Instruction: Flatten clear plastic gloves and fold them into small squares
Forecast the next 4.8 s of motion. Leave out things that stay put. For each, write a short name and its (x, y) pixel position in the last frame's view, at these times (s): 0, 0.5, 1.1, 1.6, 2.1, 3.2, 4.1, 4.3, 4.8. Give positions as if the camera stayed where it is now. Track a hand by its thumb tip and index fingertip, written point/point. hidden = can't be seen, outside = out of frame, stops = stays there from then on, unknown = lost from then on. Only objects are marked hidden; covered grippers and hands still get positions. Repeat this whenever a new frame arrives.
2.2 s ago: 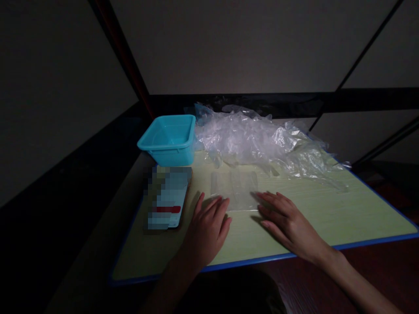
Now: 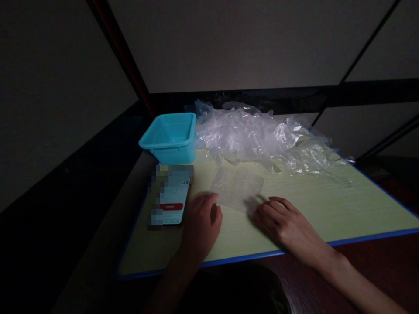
clear plastic glove: (237, 188) (237, 187) (240, 188) (249, 206) (244, 225) (245, 219) stops
left hand: (215, 205)/(220, 198) (216, 206)/(221, 198) (216, 206)/(223, 202) (215, 203)/(218, 206) (222, 189)/(222, 192) (223, 190)/(220, 194) (223, 187)/(218, 196) stops
right hand: (262, 219)/(258, 221) (258, 214)/(257, 220) (260, 213)/(250, 212) (281, 204)/(279, 206) (268, 195)/(270, 199) (265, 192)/(268, 197) (267, 189)/(271, 200) (268, 189)/(274, 201) (264, 195)/(272, 204)

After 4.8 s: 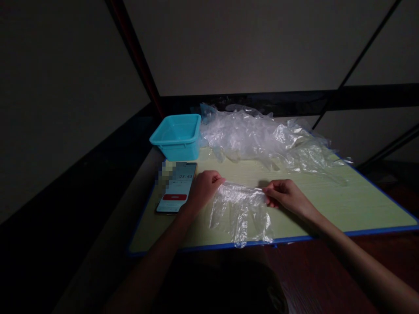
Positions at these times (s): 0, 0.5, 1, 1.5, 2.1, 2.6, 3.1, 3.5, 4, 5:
clear plastic glove: (242, 209) (242, 201) (241, 202) (231, 205) (232, 203) (229, 195) (228, 194) (228, 194) (229, 195) (231, 199)
left hand: (224, 180)/(220, 188) (231, 171)/(232, 175) (230, 171)/(231, 167) (208, 187)/(209, 185) (213, 198)/(216, 187) (255, 240)/(256, 213) (260, 251)/(260, 221) (261, 251)/(261, 221) (258, 256)/(260, 221) (264, 208)/(246, 179)
right hand: (261, 189)/(269, 198) (269, 189)/(273, 197) (268, 201)/(257, 192) (270, 224)/(261, 220) (254, 191)/(246, 176) (251, 192)/(239, 180) (250, 196)/(239, 179) (251, 202)/(239, 183) (252, 210)/(240, 182) (255, 221)/(242, 182)

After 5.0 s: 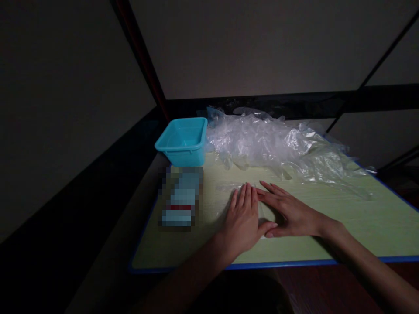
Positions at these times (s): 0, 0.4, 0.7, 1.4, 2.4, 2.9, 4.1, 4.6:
left hand: (277, 223)/(256, 189) (266, 219)/(245, 187) (249, 218)/(232, 188) (245, 220)/(228, 188) (244, 219)/(230, 188) (221, 199)/(225, 195) (223, 209)/(226, 200) (223, 208)/(226, 200)

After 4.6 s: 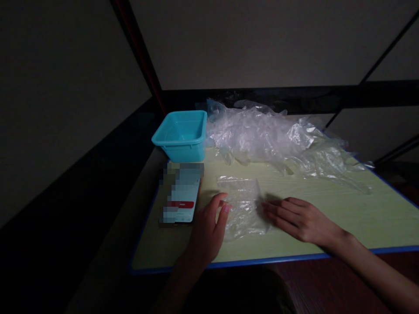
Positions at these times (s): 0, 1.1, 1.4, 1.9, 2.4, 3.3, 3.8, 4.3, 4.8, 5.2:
clear plastic glove: (241, 207) (245, 209) (248, 209) (249, 209) (248, 200) (245, 191) (245, 192) (246, 193) (247, 191) (249, 191)
left hand: (227, 205)/(228, 197) (219, 201)/(222, 195) (219, 202)/(223, 196) (220, 202)/(223, 196) (220, 203)/(222, 194) (218, 198)/(221, 188) (222, 194)/(221, 185) (219, 195)/(220, 185) (272, 223)/(259, 196) (265, 220)/(259, 193)
right hand: (277, 220)/(266, 217) (278, 214)/(268, 212) (282, 214)/(271, 213) (284, 212)/(269, 210) (275, 201)/(271, 206) (267, 192)/(271, 189) (268, 189)/(269, 184) (269, 189)/(269, 185) (269, 187)/(270, 182) (275, 184)/(266, 171)

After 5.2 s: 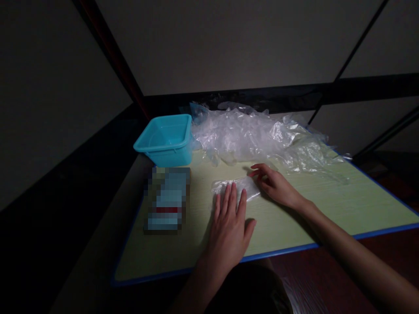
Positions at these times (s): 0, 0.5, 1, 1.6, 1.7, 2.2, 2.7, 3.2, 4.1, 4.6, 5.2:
left hand: (251, 219)/(245, 193) (214, 201)/(226, 184) (246, 226)/(255, 202) (246, 227)/(253, 202) (247, 227)/(252, 203) (249, 228)/(253, 204) (247, 230)/(251, 204) (235, 238)/(244, 211) (235, 238)/(246, 226) (257, 239)/(248, 213) (238, 231)/(231, 208)
right hand: (260, 182)/(251, 170) (260, 192)/(256, 186) (264, 215)/(255, 206) (262, 216)/(252, 204) (262, 217)/(252, 203) (261, 217)/(252, 201) (260, 219)/(251, 199) (260, 218)/(251, 200) (260, 217)/(251, 200) (256, 220)/(250, 201) (249, 224)/(245, 206)

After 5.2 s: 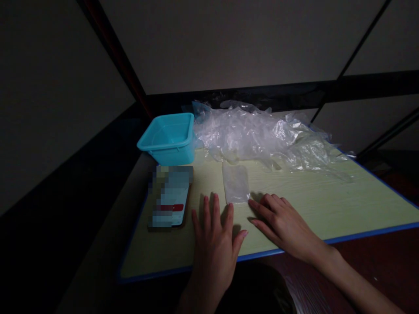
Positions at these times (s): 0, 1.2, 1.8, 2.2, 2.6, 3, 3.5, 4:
left hand: (242, 229)/(234, 206) (224, 228)/(220, 205) (233, 225)/(227, 203) (233, 225)/(227, 203) (233, 223)/(223, 198) (268, 243)/(249, 202) (278, 255)/(247, 211) (251, 235)/(248, 212)
right hand: (253, 222)/(249, 204) (252, 221)/(249, 203) (253, 221)/(249, 203) (256, 218)/(251, 202) (257, 217)/(252, 202) (261, 216)/(253, 204) (239, 215)/(223, 203) (234, 218)/(213, 193)

